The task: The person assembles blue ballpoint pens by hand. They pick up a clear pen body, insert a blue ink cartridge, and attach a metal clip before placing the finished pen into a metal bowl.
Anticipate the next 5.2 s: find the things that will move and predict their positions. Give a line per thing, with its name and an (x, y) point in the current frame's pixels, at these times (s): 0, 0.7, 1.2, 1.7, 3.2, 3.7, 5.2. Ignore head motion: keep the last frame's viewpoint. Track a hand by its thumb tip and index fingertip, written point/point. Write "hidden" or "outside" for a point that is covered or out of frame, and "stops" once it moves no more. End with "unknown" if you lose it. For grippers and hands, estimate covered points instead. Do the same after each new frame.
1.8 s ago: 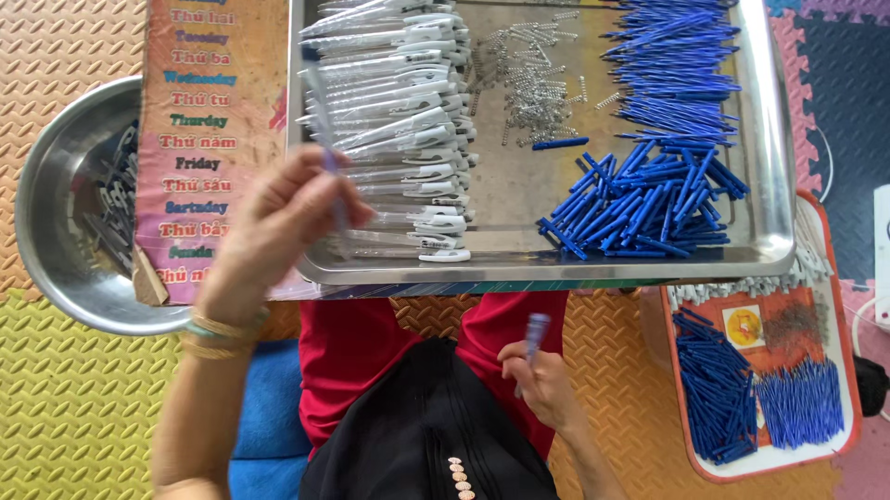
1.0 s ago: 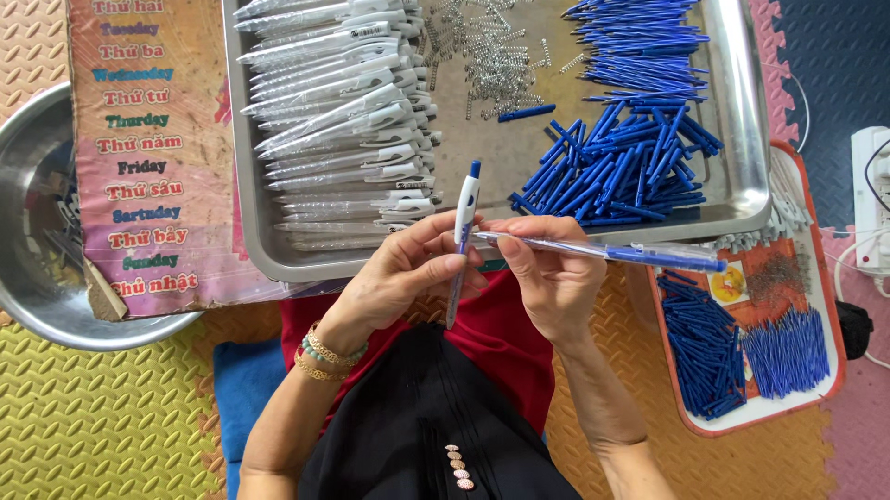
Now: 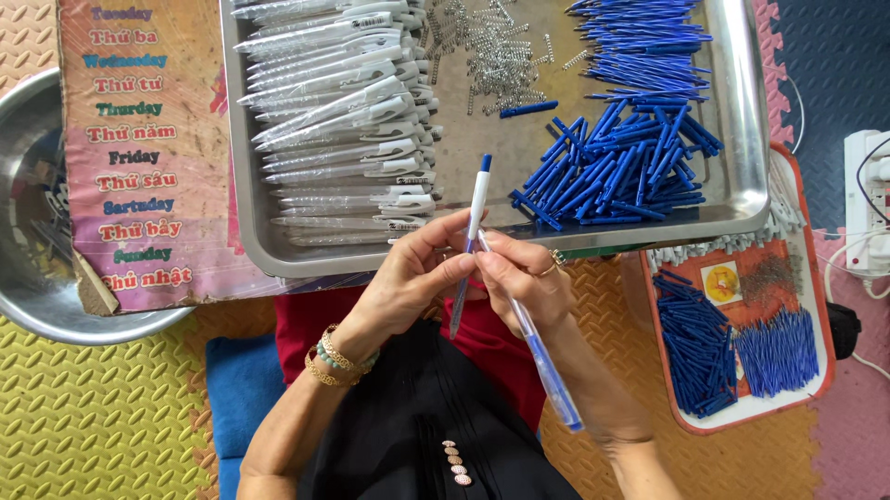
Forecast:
clear pen with blue grip: (531, 336) (607, 150) (695, 98) (540, 148) (676, 90) (703, 60) (539, 185)
clear pen with white clip: (470, 246) (485, 249) (475, 256) (473, 246) (433, 68) (500, 71) (553, 40)
blue plastic plunger tube: hidden hidden (593, 166) (502, 190) (451, 171) stops
thin blue ink cartridge: hidden hidden hidden hidden (561, 116) (600, 85) hidden
left hand: (472, 262)/(478, 210) (478, 262)/(503, 227) (465, 273)/(488, 237) (458, 262)/(472, 231) (432, 81)/(447, 52) (504, 59)/(473, 82) (556, 51)/(557, 39)
right hand: (477, 260)/(479, 259) (538, 187)/(517, 191) (649, 127)/(622, 140) (531, 172)/(532, 167) (624, 125)/(610, 139) (658, 82)/(645, 99) (565, 167)/(561, 154)

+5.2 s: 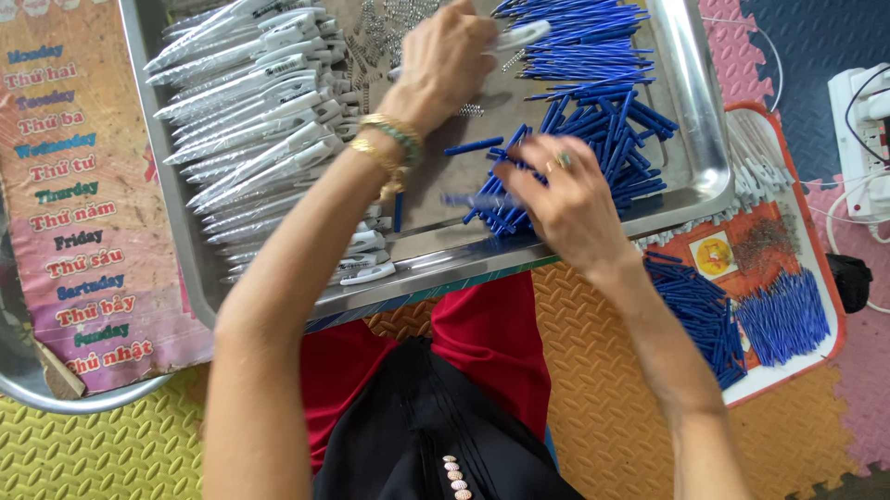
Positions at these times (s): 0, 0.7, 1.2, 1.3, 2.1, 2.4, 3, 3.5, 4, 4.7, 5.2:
clear pen with blue grip: (487, 203) (559, 344) (497, 300) (498, 298) (500, 299) (498, 297) (498, 294) (501, 294) (496, 310) (533, 296) (511, 288)
clear pen with white clip: (487, 46) (454, 84) outside outside hidden hidden hidden hidden hidden hidden hidden
clear pen with white clip: hidden hidden hidden hidden hidden (236, 348) (236, 348) (236, 348) (162, 283) (376, 286) (398, 285)
clear pen with white clip: hidden hidden hidden hidden hidden hidden (128, 136) (122, 190) stops
left hand: (492, 56)/(490, 45) (484, 104)/(456, 83) unknown
right hand: (509, 181)/(503, 168) (544, 310)/(543, 292) (490, 312)/(494, 298) (491, 309)/(496, 298) (491, 306)/(496, 298) (490, 306)/(495, 297) (492, 306)/(497, 298) (494, 305)/(500, 299) (488, 319)/(496, 315) (468, 298)/(481, 304) (426, 283)/(442, 281)

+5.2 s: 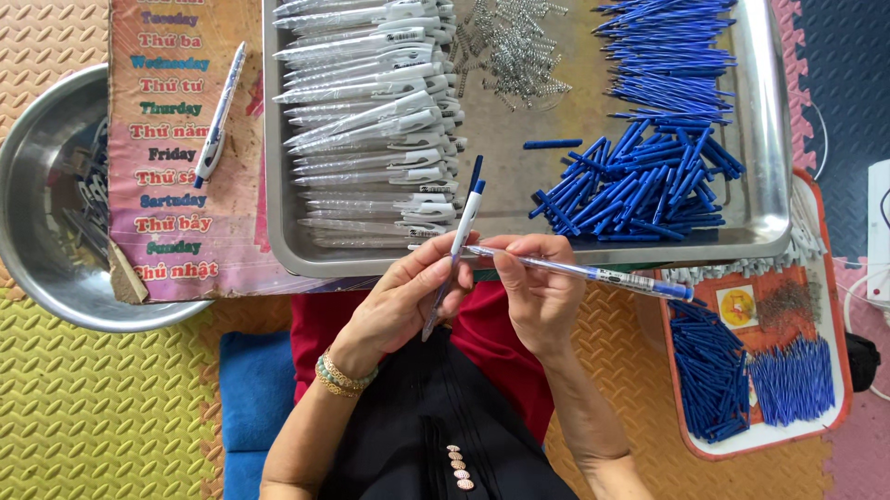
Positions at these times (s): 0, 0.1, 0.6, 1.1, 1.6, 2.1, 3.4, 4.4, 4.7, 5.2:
clear pen with blue grip: (581, 271) (585, 272) (593, 278) (595, 314) (600, 156) (678, 87) (741, 107) (779, 63) (797, 58) (822, 56)
clear pen with white clip: (453, 257) (457, 258) (467, 255) (477, 249) (491, 260) (496, 272) (496, 273) (492, 152) hidden hidden
blue plastic plunger tube: hidden hidden hidden hidden hidden (570, 191) (651, 180) (520, 199) stops
left hand: (446, 262)/(472, 234) (449, 260)/(474, 231) (462, 259)/(480, 223) (469, 260)/(483, 222) (484, 264)/(510, 232) (494, 268)/(520, 240) (512, 263)/(537, 237) (511, 151)/(514, 158) (485, 35)/(489, 45) unknown
right hand: (499, 251)/(513, 253) (500, 251)/(514, 252) (497, 246)/(515, 251) (507, 261)/(516, 268) (532, 200)/(517, 210) (624, 137)/(601, 150) (699, 135)/(685, 146) (728, 80)/(706, 103) (764, 58)/(743, 72) (792, 60)/(789, 88)

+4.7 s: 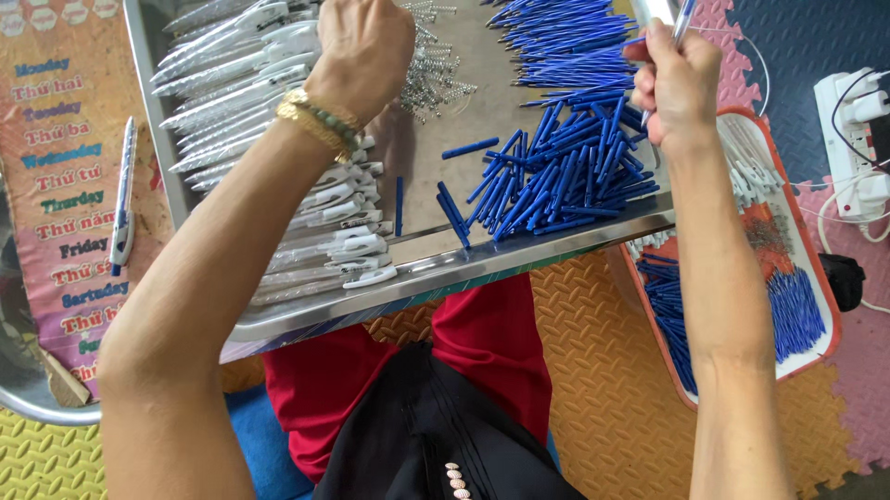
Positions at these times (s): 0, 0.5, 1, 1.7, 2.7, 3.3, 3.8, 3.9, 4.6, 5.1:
clear pen with blue grip: (684, 17) (708, 9) (514, 328) (493, 318) (456, 327) (532, 241) (586, 282) (573, 294) (557, 320) (547, 347)
clear pen with white clip: (124, 194) (124, 194) (115, 185) (101, 171) (232, 300) (435, 341) (415, 327) (415, 325) (420, 323) (420, 315)
right hand: (653, 22)/(637, 40) (682, 19)/(685, 47) (503, 338)/(534, 341) (490, 327)/(512, 340) (412, 342)/(426, 289) (495, 276)/(485, 278) (594, 281)/(512, 284) (555, 288)/(505, 296) (460, 304)/(482, 306) (448, 307)/(468, 311)

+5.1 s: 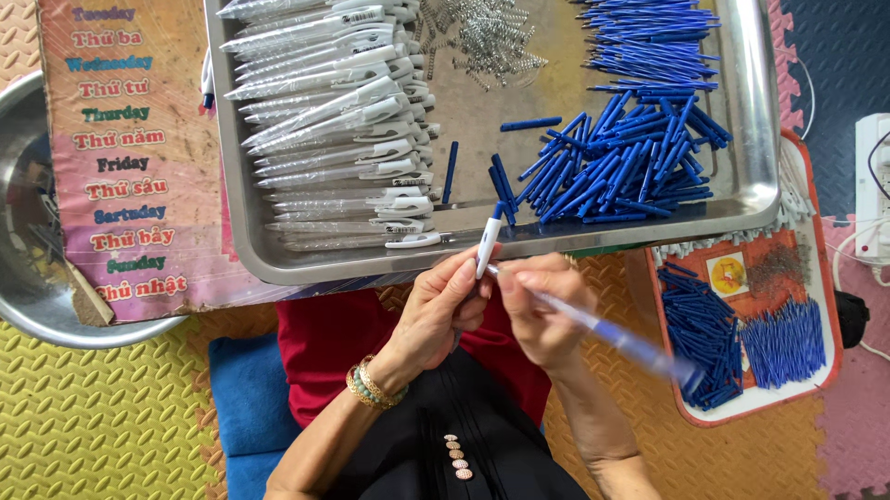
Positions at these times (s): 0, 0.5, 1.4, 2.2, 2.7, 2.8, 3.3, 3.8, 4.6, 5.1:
clear pen with blue grip: (598, 326) (651, 262) (730, 102) (717, 130) (666, 134) (586, 145) (581, 171) (508, 298) (515, 278) (518, 278)
clear pen with white clip: (477, 275) (483, 282) (474, 292) (461, 265) (531, 73) (578, 51) (528, 15) (449, 6) outside hidden
blue plastic plunger tube: hidden hidden (599, 169) (605, 180) (541, 172) (526, 170) (478, 164) stops
thin blue ink cartridge: hidden hidden (533, 232) (536, 242) (593, 83) hidden hidden hidden hidden hidden
left hand: (471, 265)/(493, 240) (481, 280)/(506, 253) (470, 294)/(498, 267) (500, 282)/(499, 269) (540, 95)/(530, 97) (582, 70)/(562, 74) (517, 2)/(525, 12) unknown
right hand: (500, 273)/(519, 280) (565, 231)/(532, 236) (669, 112)/(640, 128) (667, 134)/(634, 149) (602, 159)/(598, 162) (558, 178)/(559, 177) (562, 199)/(557, 185) (505, 306)/(497, 305) (501, 279)/(502, 288) (504, 279)/(503, 287)

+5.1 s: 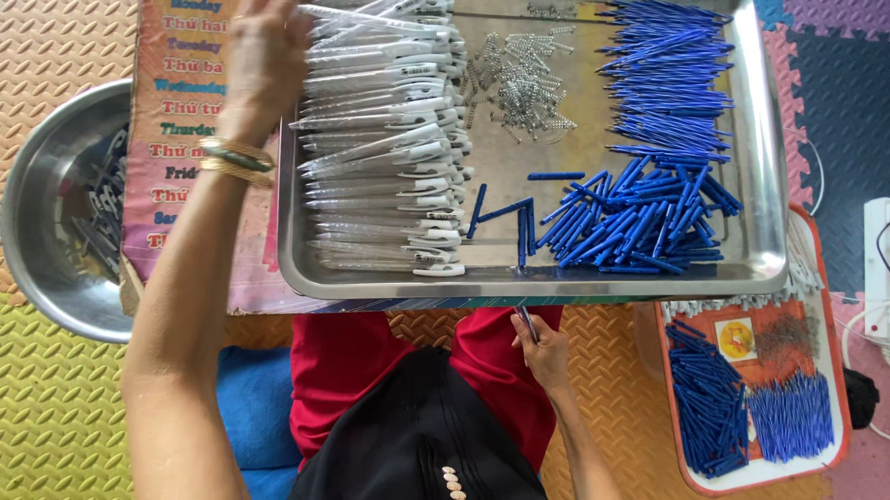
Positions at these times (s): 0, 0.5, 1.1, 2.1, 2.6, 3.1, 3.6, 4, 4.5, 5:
clear pen with blue grip: (528, 324) (528, 324) (518, 352) (520, 321) (641, 346) (611, 330) (603, 337) (587, 358) (649, 256) (628, 172)
clear pen with white clip: hidden hidden (234, 177) (472, 311) (465, 299) (470, 299) (474, 303) (476, 293) (479, 311) (497, 303)
left hand: (298, 18)/(305, 17) (279, 98)/(275, 81) (227, 195)/(199, 163) (464, 279)/(479, 233) (462, 289)/(494, 268) (465, 281)/(500, 276) (474, 287)/(505, 274) (475, 286)/(495, 262) (487, 295)/(513, 272) (501, 301)/(526, 275)
right hand: (515, 323)/(512, 331) (514, 325)/(512, 332) (508, 352)/(502, 362) (482, 357)/(469, 341) (652, 350)/(569, 333) (511, 298)/(528, 300) (507, 299)/(523, 303) (494, 299)/(511, 305) (566, 263)/(536, 260) (589, 210)/(557, 231)

